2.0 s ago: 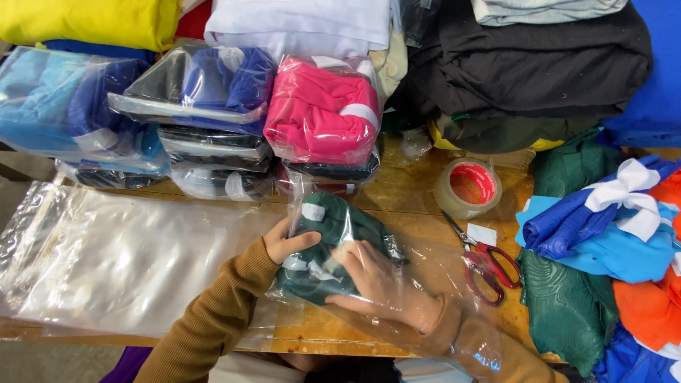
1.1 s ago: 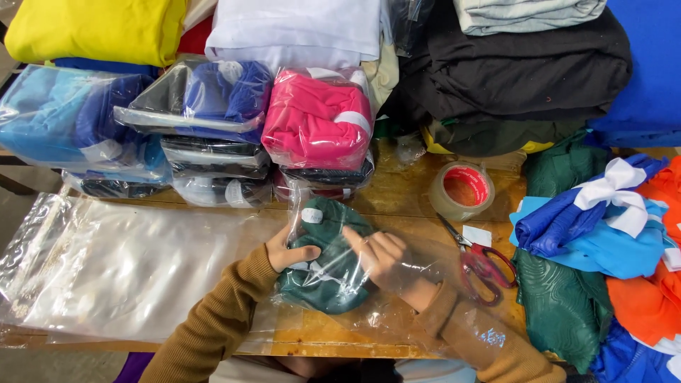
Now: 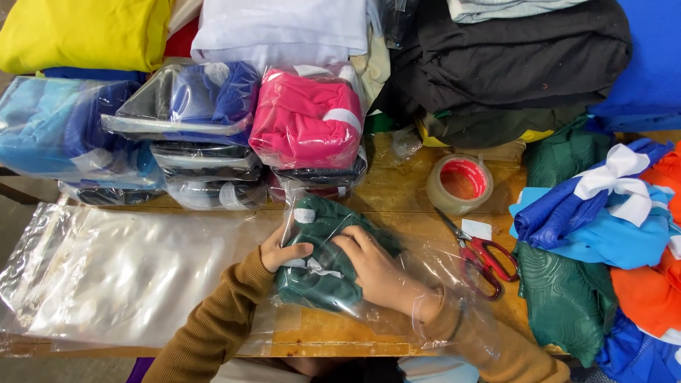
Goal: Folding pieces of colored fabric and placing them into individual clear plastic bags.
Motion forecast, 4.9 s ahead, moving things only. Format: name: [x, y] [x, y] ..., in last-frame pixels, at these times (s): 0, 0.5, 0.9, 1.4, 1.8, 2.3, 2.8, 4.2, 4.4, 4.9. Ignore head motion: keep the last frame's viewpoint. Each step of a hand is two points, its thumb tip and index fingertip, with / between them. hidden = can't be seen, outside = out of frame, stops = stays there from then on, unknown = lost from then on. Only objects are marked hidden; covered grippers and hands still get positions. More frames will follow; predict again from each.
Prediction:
left hand: [317, 254]/[313, 218] [312, 248]/[318, 219] [311, 255]/[316, 222] [311, 253]/[316, 222] [310, 254]/[317, 220] [310, 250]/[314, 216] [308, 242]/[317, 215] [407, 336]/[423, 325] [407, 324]/[422, 321] [368, 318]/[361, 256]
right hand: [356, 273]/[331, 244] [355, 282]/[340, 246] [322, 288]/[328, 259] [318, 290]/[330, 236] [327, 299]/[329, 241] [370, 274]/[344, 240] [372, 282]/[369, 233] [352, 256]/[344, 261] [344, 268]/[353, 268] [347, 295]/[335, 244]

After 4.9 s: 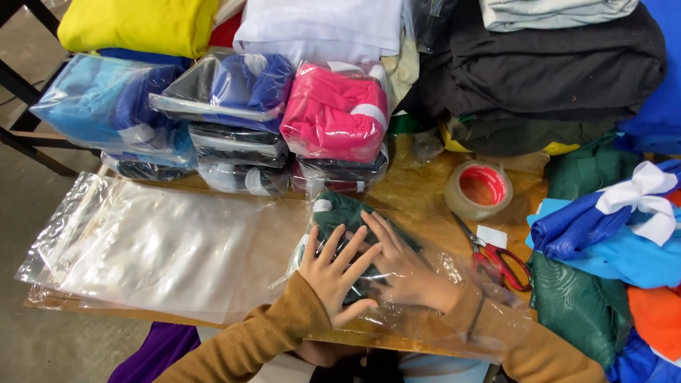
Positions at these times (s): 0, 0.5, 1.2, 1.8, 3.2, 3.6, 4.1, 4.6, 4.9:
dark green fabric bundle with white ties: [351, 245] [356, 250] [353, 248] [361, 251] [388, 242] [394, 231] [389, 234] [359, 266] [360, 278]
clear plastic bag: [404, 277] [408, 279] [404, 275] [408, 283] [381, 169] [382, 169] [384, 179] [411, 276] [412, 280]
left hand: [378, 304]/[377, 244] [345, 261]/[338, 215] [312, 246]/[303, 205] [345, 262]/[341, 220] [332, 200]/[347, 196] [362, 213]/[340, 183] [347, 203]/[340, 198] [397, 335]/[397, 315] [343, 241]/[323, 215]
right hand: [358, 283]/[351, 233] [362, 286]/[343, 257] [367, 297]/[338, 288] [374, 296]/[354, 298] [437, 236]/[425, 211] [438, 229]/[425, 206] [437, 213]/[430, 195] [430, 244]/[404, 250] [484, 219]/[468, 208]

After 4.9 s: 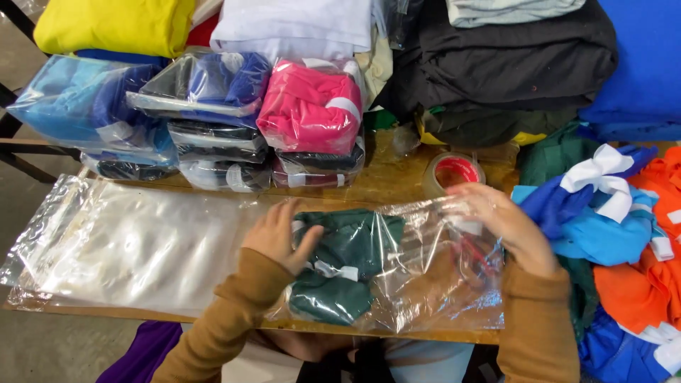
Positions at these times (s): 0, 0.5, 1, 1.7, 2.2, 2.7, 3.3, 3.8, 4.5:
dark green fabric bundle with white ties: [340, 263] [344, 261] [326, 242] [332, 243] [327, 249] [328, 252] [319, 254] stops
clear plastic bag: [394, 266] [394, 263] [365, 234] [368, 235] [374, 247] [374, 253] [371, 260] stops
left hand: [323, 229]/[304, 205] [318, 230]/[308, 229] [246, 276]/[272, 259] [308, 246]/[286, 208] [285, 216]/[284, 217] [301, 222]/[292, 215] [292, 222]/[284, 214] [291, 223]/[286, 218] [286, 223]/[284, 219]
right hand: [460, 204]/[445, 194] [464, 203]/[455, 181] [509, 221]/[495, 229] [447, 222]/[458, 221] [454, 226]/[455, 232] [426, 257]/[400, 252] [357, 296]/[344, 270] [359, 314]/[342, 309] [324, 293]/[321, 265]

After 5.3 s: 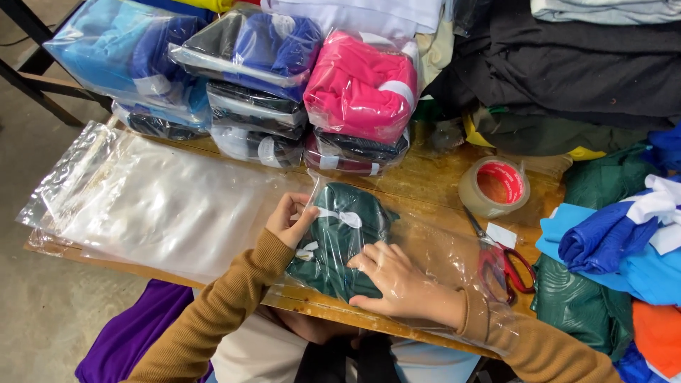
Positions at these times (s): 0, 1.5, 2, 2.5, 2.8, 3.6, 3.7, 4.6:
dark green fabric bundle with white ties: [343, 242] [341, 236] [347, 226] [336, 221] [337, 220] [332, 224] stops
clear plastic bag: [396, 257] [392, 257] [391, 248] stops
left hand: [317, 210]/[312, 205] [308, 214]/[308, 201] [374, 290]/[385, 254] [371, 284]/[386, 269] [387, 281]/[404, 261] [395, 284]/[410, 273] [396, 285]/[409, 274] [308, 178]/[307, 165]
right hand: [350, 303]/[352, 268] [348, 287]/[337, 264] [363, 282]/[355, 242] [357, 272]/[342, 233] [381, 248]/[372, 205] [383, 241]/[358, 204] [379, 242]/[359, 204] [362, 271]/[363, 203]

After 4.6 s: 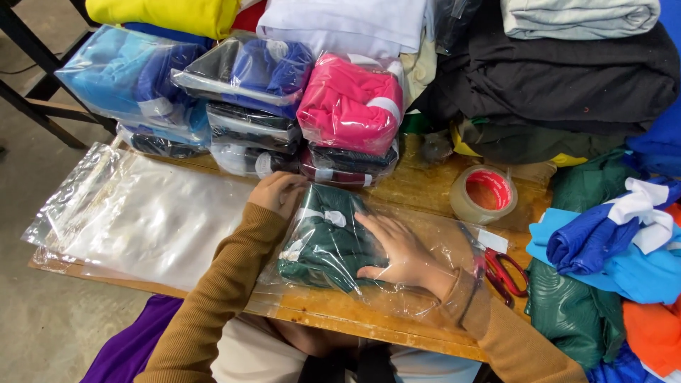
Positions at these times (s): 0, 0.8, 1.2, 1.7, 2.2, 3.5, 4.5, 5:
left hand: [301, 191]/[301, 179] [286, 210]/[295, 194] [254, 293]/[267, 264] [271, 264]/[273, 264] [276, 259]/[282, 196] [278, 261]/[307, 187] [288, 273]/[310, 188] [279, 270]/[294, 176]
right hand: [356, 280]/[355, 213] [354, 278]/[354, 214] [356, 276]/[355, 216] [355, 279]/[355, 215] [355, 280]/[354, 215] [355, 277]/[356, 214] [386, 286]/[376, 222] [367, 287]/[364, 221]

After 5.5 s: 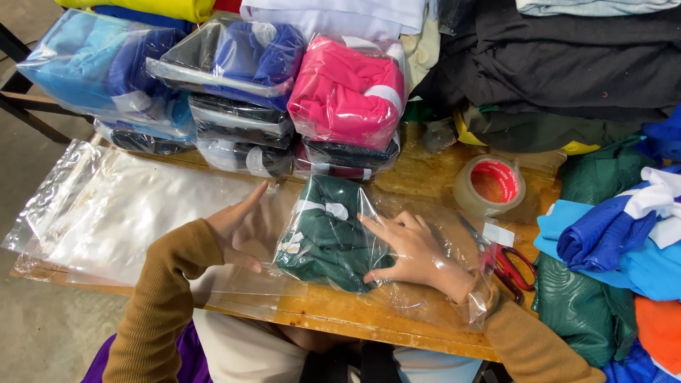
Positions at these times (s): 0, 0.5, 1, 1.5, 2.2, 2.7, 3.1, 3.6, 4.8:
dark green fabric bundle with white ties: [332, 234] [335, 236] [322, 229] [324, 214] [395, 241] [399, 242] [401, 246] [402, 242] [325, 232]
clear plastic bag: [381, 249] [385, 252] [378, 246] [384, 234] [416, 172] [438, 196] [447, 181] [445, 177] [410, 258]
left hand: [264, 278]/[266, 179] [336, 300]/[362, 222] [367, 292]/[386, 253] [336, 262]/[336, 259] [354, 186]/[351, 191] [376, 210]/[369, 204] [358, 197]/[372, 197] [344, 203]/[362, 204] [333, 275]/[349, 256]
right hand: [363, 286]/[361, 219] [363, 277]/[366, 211] [363, 262]/[360, 210] [520, 234]/[499, 213] [470, 204]/[448, 205] [474, 215]/[455, 220] [494, 215]/[462, 221] [488, 223]/[444, 219] [509, 214]/[461, 218]

